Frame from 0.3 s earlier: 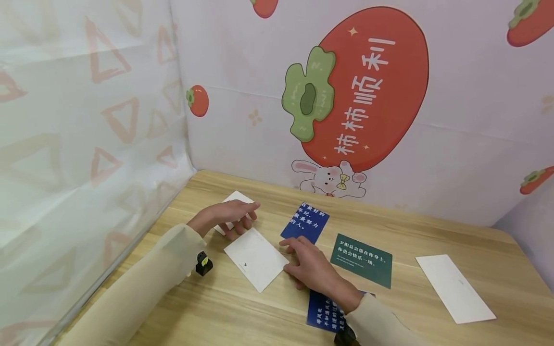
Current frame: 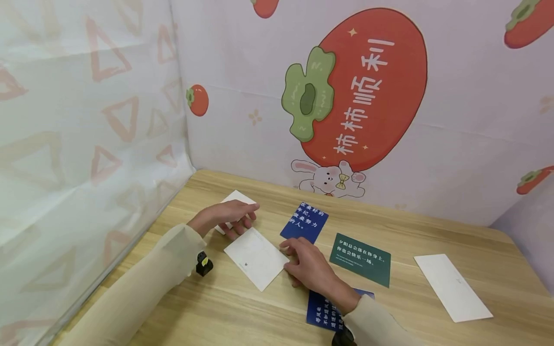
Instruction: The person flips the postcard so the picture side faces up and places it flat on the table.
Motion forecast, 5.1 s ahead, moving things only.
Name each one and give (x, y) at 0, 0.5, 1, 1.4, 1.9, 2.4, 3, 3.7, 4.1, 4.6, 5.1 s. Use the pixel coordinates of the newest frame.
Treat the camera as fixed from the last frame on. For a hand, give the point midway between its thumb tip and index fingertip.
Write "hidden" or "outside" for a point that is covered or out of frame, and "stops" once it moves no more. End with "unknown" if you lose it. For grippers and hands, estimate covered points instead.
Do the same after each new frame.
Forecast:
green postcard with four lines of text and white back: (256, 259) (256, 259) (254, 258) (253, 252) (255, 239) (266, 228) (271, 236) (264, 256) (261, 262) stops
left hand: (256, 215) (253, 215) (249, 224) (247, 222) (248, 218) (246, 208) (250, 215) (246, 234) (245, 237) (237, 230) (216, 211)
right hand: (283, 259) (282, 259) (282, 255) (281, 249) (285, 239) (296, 228) (305, 229) (284, 262) (276, 273) (275, 267) (270, 230)

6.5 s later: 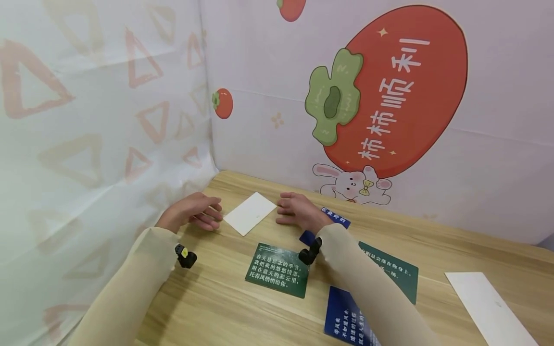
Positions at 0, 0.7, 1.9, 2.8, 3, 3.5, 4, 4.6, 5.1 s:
left hand: (219, 207) (221, 207) (235, 195) (239, 198) (240, 200) (238, 205) (240, 200) (241, 194) (238, 206)
right hand: (281, 199) (279, 192) (276, 199) (268, 204) (268, 205) stops

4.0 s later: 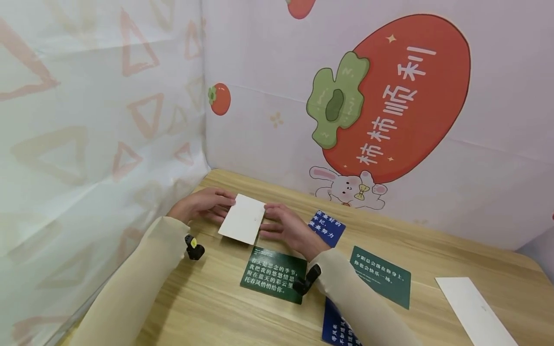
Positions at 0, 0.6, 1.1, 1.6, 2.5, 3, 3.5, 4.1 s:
green postcard with three lines of text and white back: (242, 219) (242, 222) (242, 224) (243, 225) (253, 212) (260, 201) (260, 201) (258, 212)
left hand: (235, 201) (236, 194) (233, 208) (237, 212) (236, 213) (235, 214) (236, 217) (235, 226)
right hand: (265, 209) (264, 209) (265, 211) (265, 211) (267, 210) (276, 200) (272, 204) (275, 210)

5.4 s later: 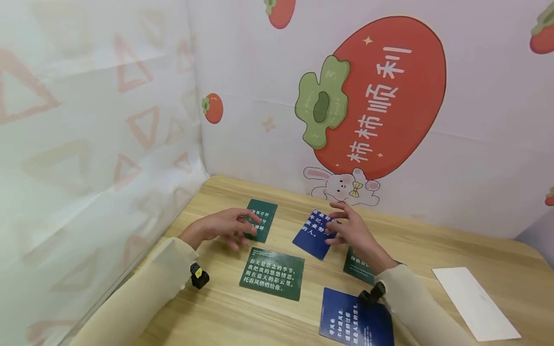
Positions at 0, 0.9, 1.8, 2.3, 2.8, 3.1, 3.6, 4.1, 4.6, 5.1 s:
blue postcard with two lines of text and white back: (474, 303) (474, 303) (474, 303) (474, 303) (470, 291) (473, 290) (474, 293) (481, 295) (491, 285) (483, 279)
left hand: (256, 228) (350, 242) (426, 260) (438, 261) (442, 262) (445, 263) (446, 265) (451, 267) (455, 257) (451, 253)
right hand: (330, 213) (426, 252) (497, 289) (507, 304) (500, 305) (500, 306) (502, 305) (509, 298) (524, 293) (527, 291)

